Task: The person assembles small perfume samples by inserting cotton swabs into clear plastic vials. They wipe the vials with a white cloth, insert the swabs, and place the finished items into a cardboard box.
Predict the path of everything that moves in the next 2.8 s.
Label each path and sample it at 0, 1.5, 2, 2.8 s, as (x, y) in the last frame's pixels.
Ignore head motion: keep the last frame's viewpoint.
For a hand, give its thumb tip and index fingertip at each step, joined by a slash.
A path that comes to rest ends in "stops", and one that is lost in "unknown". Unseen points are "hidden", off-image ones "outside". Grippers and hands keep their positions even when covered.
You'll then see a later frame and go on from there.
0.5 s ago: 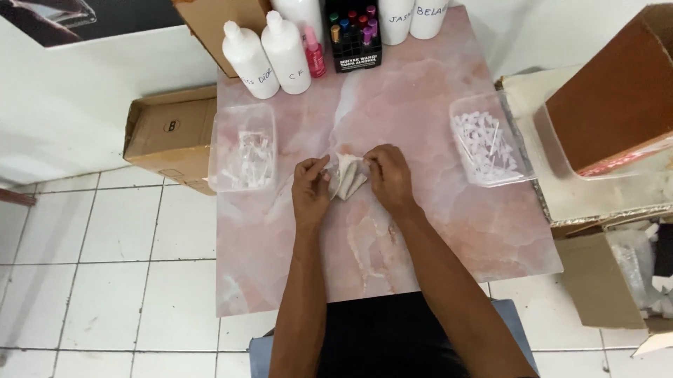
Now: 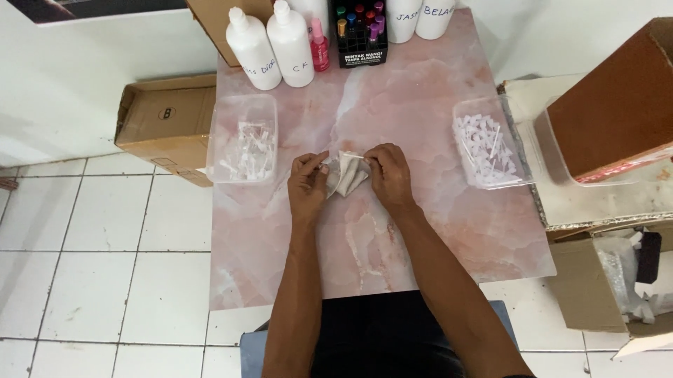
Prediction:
white cloth: (348, 175) (346, 190) stops
white cotton swab: (354, 155) (349, 166) (369, 136) (348, 160)
small clear plastic vial: (325, 167) (339, 166) (330, 163) (337, 163)
right hand: (367, 154)/(365, 158) (358, 162)/(354, 167) (365, 158)/(359, 147) (363, 160)/(351, 158)

